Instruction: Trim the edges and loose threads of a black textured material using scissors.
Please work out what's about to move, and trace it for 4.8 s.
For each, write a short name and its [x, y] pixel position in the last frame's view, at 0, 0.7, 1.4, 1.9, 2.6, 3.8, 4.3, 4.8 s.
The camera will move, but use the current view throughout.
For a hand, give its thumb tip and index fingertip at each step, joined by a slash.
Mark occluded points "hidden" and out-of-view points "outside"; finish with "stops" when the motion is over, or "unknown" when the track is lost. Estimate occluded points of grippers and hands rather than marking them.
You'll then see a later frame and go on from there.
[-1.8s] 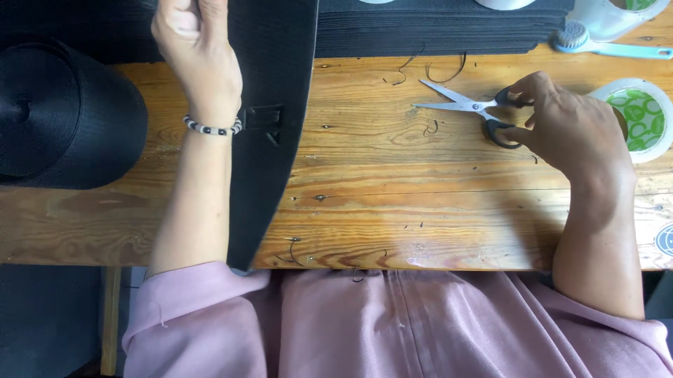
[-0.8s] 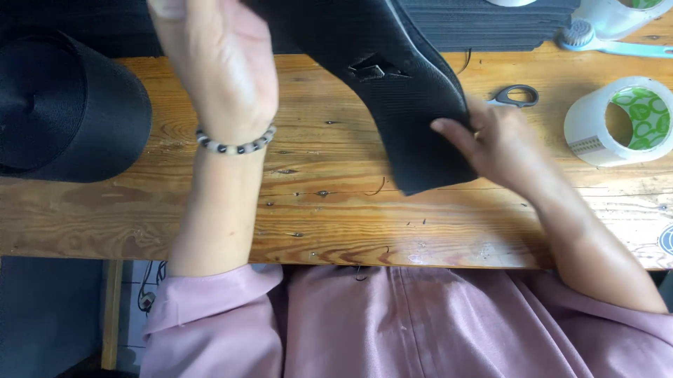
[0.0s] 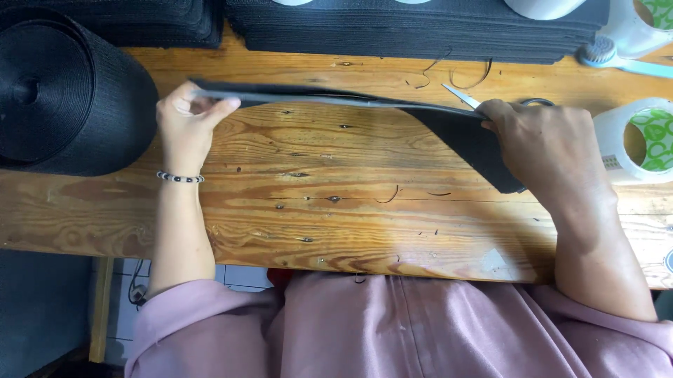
black textured strip with logo: [357, 101] [353, 108] [344, 101] [345, 94] [350, 94] [369, 93] [378, 91] [376, 91]
left hand: [236, 99]/[215, 106] [214, 93]/[216, 96] [183, 83]/[185, 85] [181, 82]/[184, 82] [188, 85]/[189, 92] [201, 88]/[190, 102] [192, 86]/[188, 92] [190, 83]/[187, 92]
right hand: [497, 118]/[499, 124] [480, 124]/[499, 127] [509, 110]/[536, 108] [522, 98]/[539, 96] [533, 90]/[541, 87] [553, 84]/[567, 83] [562, 81]/[576, 79] [559, 82]/[574, 79]

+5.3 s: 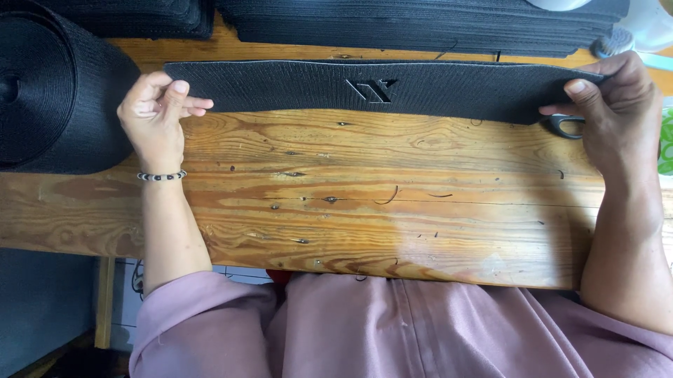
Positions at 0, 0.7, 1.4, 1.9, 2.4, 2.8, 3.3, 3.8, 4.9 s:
black textured strip with logo: [374, 88] [351, 100] [395, 98] [400, 98] [399, 96] [399, 95] [399, 94] [376, 121] [325, 182]
left hand: [182, 79]/[178, 91] [160, 90]/[155, 99] [209, 93]/[205, 94] [220, 84]/[212, 84] [217, 81]/[211, 84] [216, 81]/[210, 84] [213, 79]/[211, 86] [202, 109]/[201, 114] [415, 143]/[389, 138]
right hand: [570, 81]/[588, 78] [541, 96]/[555, 96] [581, 80]/[592, 74] [587, 78]/[596, 70] [583, 78]/[593, 71] [583, 79]/[593, 73] [584, 78]/[595, 74] [556, 100]/[568, 100] [462, 136]/[465, 129]

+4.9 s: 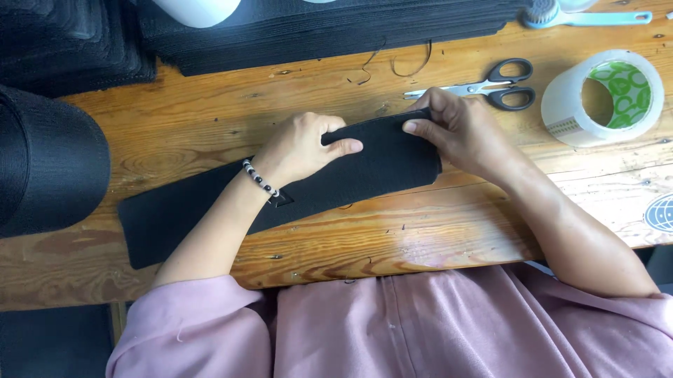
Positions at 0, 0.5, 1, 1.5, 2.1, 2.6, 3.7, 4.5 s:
black textured strip with logo: [284, 193] [263, 194] [255, 197] [249, 188] [250, 187] [249, 187] [238, 186] [235, 186]
black-handled scissors: [475, 89] [475, 89] [475, 89] [475, 89] [475, 89] [475, 89] [458, 83] [415, 143]
left hand: [359, 140]/[338, 140] [328, 136]/[300, 149] [334, 124]/[300, 143] [324, 116]/[299, 132] [319, 112]/[295, 128] [318, 110]/[293, 130] [298, 104]/[284, 109] [292, 101]/[272, 116]
right hand: [408, 124]/[410, 117] [399, 142]/[411, 144] [385, 140]/[398, 142] [382, 129]/[381, 135] [385, 131]/[389, 140] [391, 123]/[395, 138] [484, 107]/[488, 88] [432, 179]/[439, 161]

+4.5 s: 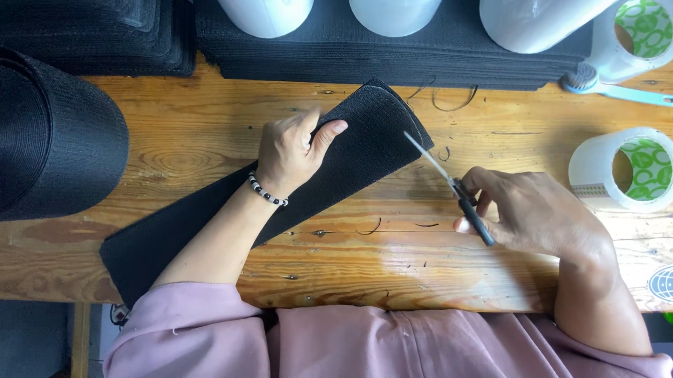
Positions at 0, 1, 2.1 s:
black-handled scissors: [452, 184] [445, 173] [442, 169]
right hand: [464, 222]/[472, 205] [455, 211]/[460, 200] [441, 211]/[467, 197]

